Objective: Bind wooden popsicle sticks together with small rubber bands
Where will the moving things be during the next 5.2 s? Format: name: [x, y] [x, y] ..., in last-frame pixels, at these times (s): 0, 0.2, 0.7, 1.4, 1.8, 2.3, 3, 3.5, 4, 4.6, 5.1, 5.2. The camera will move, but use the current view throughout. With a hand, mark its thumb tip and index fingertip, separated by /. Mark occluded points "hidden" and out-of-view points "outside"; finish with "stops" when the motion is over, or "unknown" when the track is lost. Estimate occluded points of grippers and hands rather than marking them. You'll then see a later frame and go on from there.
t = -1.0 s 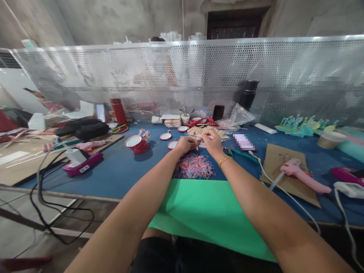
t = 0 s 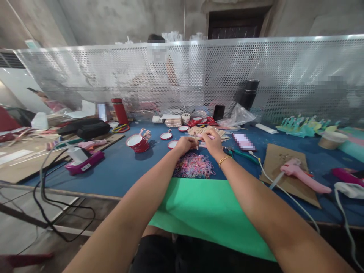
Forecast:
right hand: [204, 134]/[203, 137] [204, 134]/[204, 137] [203, 134]/[203, 137] [203, 134]/[203, 137] [203, 134]/[204, 137] [199, 137]/[200, 135] [201, 135]/[204, 132] [198, 138]/[200, 135] [206, 132]/[205, 132] [201, 136]/[201, 138] stops

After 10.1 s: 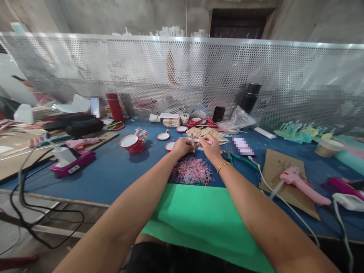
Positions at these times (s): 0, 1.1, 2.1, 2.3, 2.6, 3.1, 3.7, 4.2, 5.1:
wooden popsicle stick: [193, 143] [193, 142] [193, 143] [194, 143] [195, 143] [191, 139] [188, 140] [188, 137] [185, 137]
pink marker pen: [205, 141] [206, 141] [210, 139] [207, 140] [207, 139] [225, 127] [204, 143] [207, 142] [203, 139]
left hand: [197, 148]/[195, 148] [197, 149]/[195, 148] [198, 147]/[196, 148] [200, 144]/[195, 148] [201, 143]/[195, 148] [195, 139]/[193, 140] [189, 140]/[191, 139] [195, 138]/[192, 140] [192, 136]/[190, 139]
right hand: [202, 140]/[201, 142] [202, 140]/[201, 142] [204, 135]/[201, 135] [199, 139]/[200, 137] [198, 141]/[201, 136] [231, 123]/[224, 123] [205, 147]/[200, 142] [202, 144]/[200, 137] unknown

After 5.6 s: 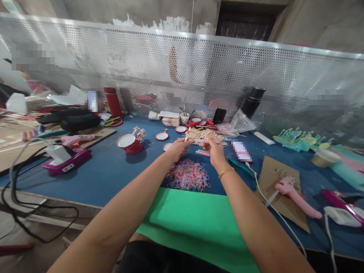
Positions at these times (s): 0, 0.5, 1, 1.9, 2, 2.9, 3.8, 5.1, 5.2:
pink marker pen: [200, 141] [202, 141] [206, 139] [207, 150] stops
pale peach marker pen: hidden hidden hidden hidden hidden hidden [207, 145] [202, 133] [209, 138]
left hand: [195, 140]/[191, 143] [197, 139]/[193, 143] [195, 139]/[190, 143] [194, 145]/[195, 146] [193, 145]/[194, 146] [192, 145]/[194, 146] [196, 143]/[196, 143] [198, 133]/[196, 138] [200, 135]/[198, 141]
right hand: [206, 138]/[206, 141] [207, 137]/[207, 141] [212, 136]/[212, 139] [206, 153]/[208, 153] [207, 153]/[209, 153] [211, 146]/[209, 147] [213, 147]/[212, 149] unknown

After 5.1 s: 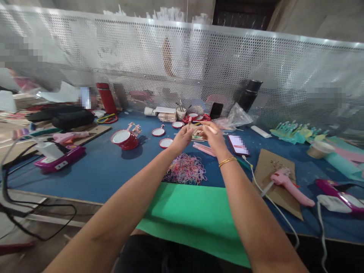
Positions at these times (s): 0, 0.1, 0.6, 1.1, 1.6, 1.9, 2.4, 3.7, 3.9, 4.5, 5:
pale peach marker pen: [198, 128] [205, 133] [209, 139] [206, 141] [203, 142] stops
left hand: [195, 128]/[193, 134] [197, 130]/[194, 136] [194, 137]/[193, 141] [194, 146]/[194, 147] [192, 144]/[191, 148] stops

